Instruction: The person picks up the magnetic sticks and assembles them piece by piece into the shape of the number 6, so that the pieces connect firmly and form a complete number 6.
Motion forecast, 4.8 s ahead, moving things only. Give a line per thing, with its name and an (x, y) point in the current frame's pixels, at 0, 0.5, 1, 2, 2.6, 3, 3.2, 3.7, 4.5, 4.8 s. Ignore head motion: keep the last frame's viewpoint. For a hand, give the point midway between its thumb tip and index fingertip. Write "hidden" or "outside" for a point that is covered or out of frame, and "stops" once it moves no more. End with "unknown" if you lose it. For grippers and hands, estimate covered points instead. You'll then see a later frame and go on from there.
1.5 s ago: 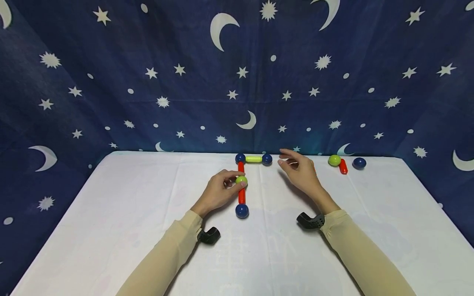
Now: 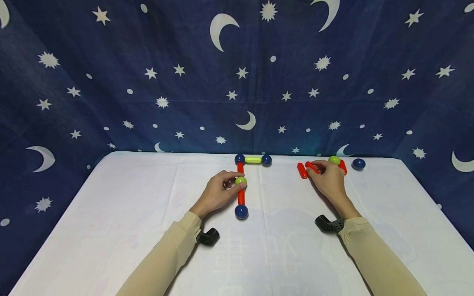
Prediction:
red magnetic stick: (313, 168) (296, 165) (277, 177) (262, 179) (258, 182) stops
right hand: (314, 166) (295, 165) (274, 177) (259, 180) (255, 181) stops

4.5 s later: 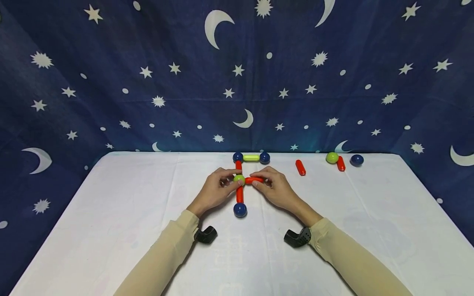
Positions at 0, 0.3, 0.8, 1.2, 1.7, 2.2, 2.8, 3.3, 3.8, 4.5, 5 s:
red magnetic stick: (301, 168) (301, 168) (301, 168) (301, 168) (301, 168) (301, 168) (300, 165) (301, 164) (298, 162) (269, 183) (257, 206)
left hand: (243, 179) (242, 187) (244, 213) stops
right hand: (253, 180) (253, 180) (252, 180) (252, 180) (265, 169) (298, 158) (299, 163) (299, 164) (296, 163) (265, 186) (254, 209)

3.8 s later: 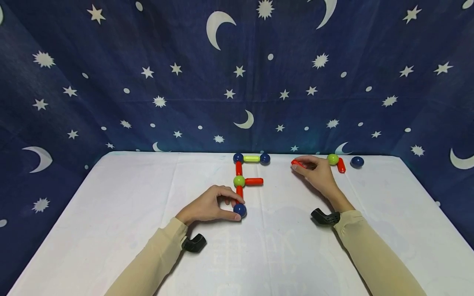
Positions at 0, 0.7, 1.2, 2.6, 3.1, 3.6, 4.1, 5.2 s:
red magnetic stick: (298, 164) (270, 184) (257, 207) stops
right hand: (296, 164) (265, 187) (254, 210) (252, 212) (252, 212) (252, 211) (252, 212) (267, 190)

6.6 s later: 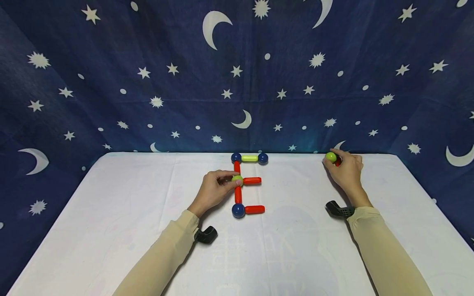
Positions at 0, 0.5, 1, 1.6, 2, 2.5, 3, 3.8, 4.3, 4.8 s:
green magnetic ball: (331, 157) (320, 154) (290, 170) (275, 181) (272, 181) (269, 183) stops
right hand: (332, 155) (320, 154) (289, 171) (274, 183) (270, 184) (267, 186) (265, 185) (264, 187) (265, 187) (272, 181)

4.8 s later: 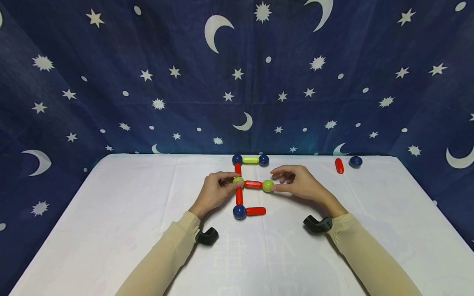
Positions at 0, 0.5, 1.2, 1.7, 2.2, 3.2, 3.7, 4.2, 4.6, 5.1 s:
red magnetic stick: (339, 166) (339, 166) (338, 166) (341, 164) (338, 163) (308, 166) (291, 179) (284, 186) (280, 190) (281, 197)
right hand: (273, 182) (302, 165) (343, 159) (342, 164) (339, 163) (308, 160) (290, 175) (283, 182) (279, 187) (279, 194)

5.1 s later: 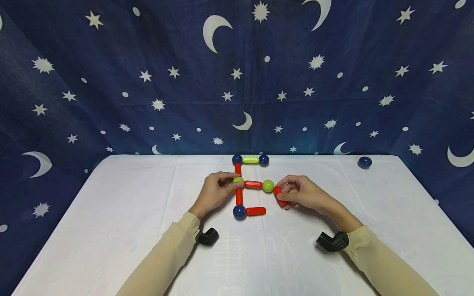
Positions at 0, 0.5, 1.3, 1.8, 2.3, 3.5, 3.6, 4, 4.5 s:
red magnetic stick: (281, 197) (276, 197) (271, 198) stops

